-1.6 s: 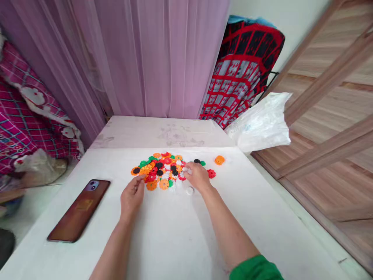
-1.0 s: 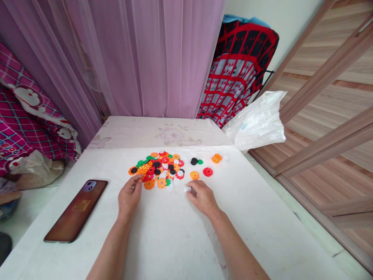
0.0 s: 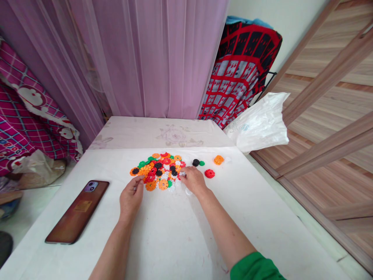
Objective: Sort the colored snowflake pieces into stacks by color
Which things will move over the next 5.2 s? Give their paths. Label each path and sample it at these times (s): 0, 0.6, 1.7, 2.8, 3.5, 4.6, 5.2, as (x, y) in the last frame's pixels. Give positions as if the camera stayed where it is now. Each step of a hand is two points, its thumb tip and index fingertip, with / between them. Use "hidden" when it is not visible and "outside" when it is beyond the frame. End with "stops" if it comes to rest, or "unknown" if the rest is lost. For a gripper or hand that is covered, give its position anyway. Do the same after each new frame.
white snowflake piece: (183, 176) (191, 189) (190, 190) hidden hidden hidden hidden
white snowflake piece: hidden (178, 184) (178, 184) (179, 184) (190, 189) hidden hidden
white snowflake piece: (171, 188) (171, 188) (171, 188) (171, 188) (171, 188) (171, 186) (185, 178)
right hand: (182, 176)/(180, 173) (193, 191)/(190, 189) (191, 194)/(188, 190) (180, 188)/(179, 184) (193, 193)/(191, 190) (168, 185)/(169, 180) (184, 182)/(183, 176)

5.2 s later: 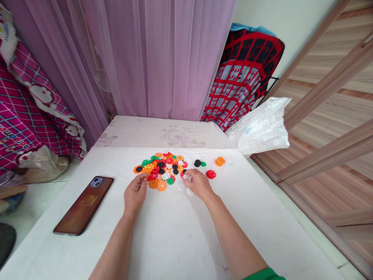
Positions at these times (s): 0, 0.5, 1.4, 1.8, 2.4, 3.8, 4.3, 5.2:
white snowflake piece: (187, 177) (192, 189) hidden hidden hidden hidden hidden hidden
white snowflake piece: (181, 187) (181, 187) (180, 185) (193, 188) stops
orange snowflake piece: (161, 186) (161, 186) (161, 186) (161, 186) (161, 186) (161, 186) (165, 186) (186, 196)
left hand: (145, 179)/(146, 176) (145, 180)/(146, 176) (144, 180)/(146, 176) (145, 179)/(146, 176) (145, 179)/(146, 176) (158, 188)/(157, 187) (167, 189)/(164, 182) (185, 192)/(181, 193)
right hand: (185, 182)/(184, 176) (196, 193)/(190, 180) (183, 187)/(181, 182) (197, 191)/(193, 187) (205, 193)/(202, 194) (202, 196)/(198, 197) (202, 198)/(198, 197) (183, 201)/(185, 190)

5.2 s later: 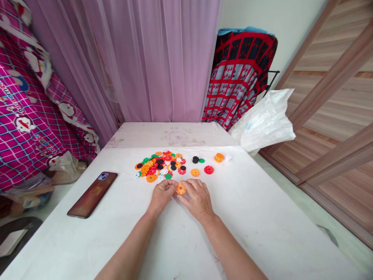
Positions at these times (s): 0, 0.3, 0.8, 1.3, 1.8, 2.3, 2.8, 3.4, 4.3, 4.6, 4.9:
orange snowflake piece: (181, 188) (197, 177) (197, 171) (195, 171) (194, 172) (195, 171) hidden hidden (195, 171) stops
black snowflake piece: (183, 168) (183, 168) (183, 168) (183, 168) (183, 168) (183, 168) (184, 166) (184, 167) (196, 158) stops
left hand: (179, 184)/(177, 187) (170, 177)/(172, 180) (165, 175)/(167, 179) (155, 172)/(158, 175) stops
right hand: (179, 193)/(180, 183) (194, 180)/(196, 173) (194, 174)/(199, 169) (197, 177)/(199, 174) (195, 176)/(193, 165) (195, 175)/(194, 166) (184, 168)/(184, 167) (183, 169)/(183, 167) (196, 159)/(197, 154) (193, 159)/(196, 156) (195, 159)/(195, 158)

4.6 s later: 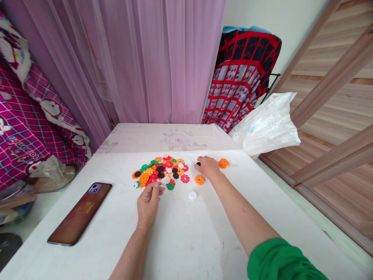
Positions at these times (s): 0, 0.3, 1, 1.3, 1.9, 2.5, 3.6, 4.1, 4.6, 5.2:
black snowflake piece: (176, 176) (176, 176) (175, 175) (175, 175) (204, 162) (200, 164) (199, 165) (199, 165) (199, 165) hidden
black snowflake piece: (161, 175) (161, 175) (161, 175) (161, 175) (161, 175) (161, 175) (162, 172) (185, 162) (203, 162) (199, 165)
left hand: (158, 184)/(160, 185) (158, 184)/(160, 186) (156, 183)/(160, 185) (157, 183)/(160, 185) (156, 183)/(159, 185) (141, 180)/(145, 181) (134, 179)/(136, 177) stops
right hand: (196, 165)/(198, 162) (198, 165)/(198, 163) (176, 178)/(176, 175) (174, 179)/(175, 172) (205, 165)/(206, 158) (203, 165)/(202, 158) (165, 173)/(160, 170) (187, 165)/(185, 160) (204, 164)/(204, 161) (203, 163)/(200, 160)

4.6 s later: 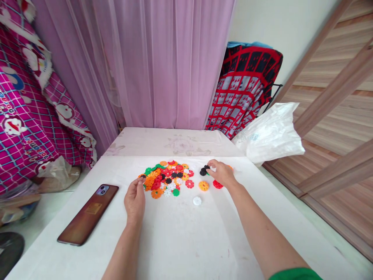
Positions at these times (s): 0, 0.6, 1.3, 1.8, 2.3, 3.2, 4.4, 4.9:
black snowflake piece: (180, 175) (180, 175) (179, 175) (202, 166) (205, 168) hidden (207, 164) (204, 169)
right hand: (208, 170)/(208, 167) (207, 168)/(205, 165) (181, 177)/(177, 175) (202, 170)/(202, 166) (206, 171)/(206, 167) (214, 169)/(210, 169) (209, 163)/(209, 163) (208, 166)/(207, 168)

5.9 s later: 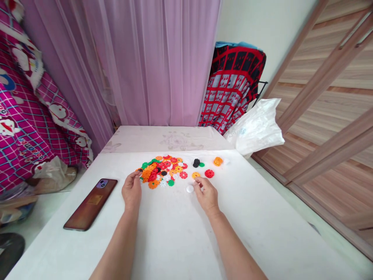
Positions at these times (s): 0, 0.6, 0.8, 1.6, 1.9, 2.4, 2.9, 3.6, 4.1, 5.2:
red snowflake piece: (184, 175) (184, 175) (184, 175) (183, 174) (187, 173) (213, 169) (210, 173) (210, 172) (210, 172) hidden
orange snowflake piece: hidden hidden hidden hidden hidden (180, 160) (180, 160) (180, 160) (180, 161) (196, 175)
left hand: (138, 175)/(138, 173) (139, 188)/(140, 184) stops
right hand: (196, 183)/(194, 182) (190, 192)/(190, 181) (189, 190)/(187, 183) (184, 177)/(184, 174) (188, 176)/(189, 171) (214, 172)/(218, 168) (214, 174)/(215, 173) (193, 173)/(189, 170) (180, 170)/(177, 170) (198, 175)/(193, 173)

